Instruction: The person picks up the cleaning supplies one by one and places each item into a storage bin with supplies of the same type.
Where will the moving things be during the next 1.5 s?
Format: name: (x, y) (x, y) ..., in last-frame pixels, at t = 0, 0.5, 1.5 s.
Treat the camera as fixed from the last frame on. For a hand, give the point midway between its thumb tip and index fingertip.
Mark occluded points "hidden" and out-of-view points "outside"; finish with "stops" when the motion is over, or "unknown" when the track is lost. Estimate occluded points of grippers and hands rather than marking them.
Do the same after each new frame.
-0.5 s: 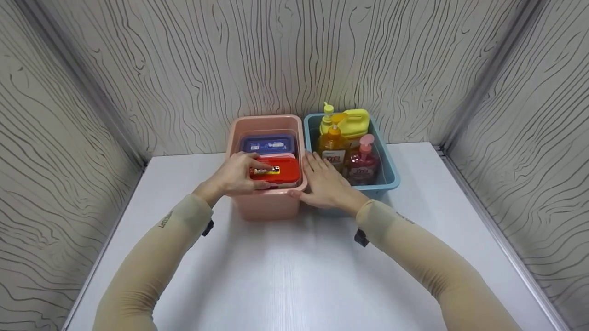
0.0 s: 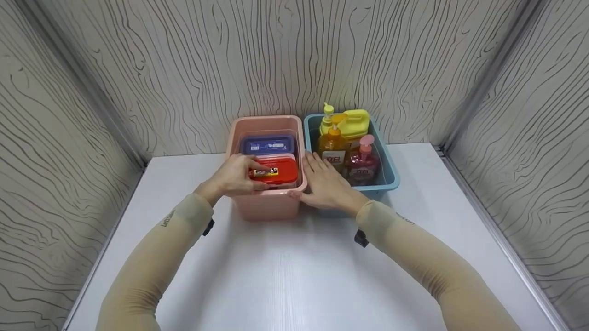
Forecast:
red soap box: (274, 170) (275, 172) (274, 182)

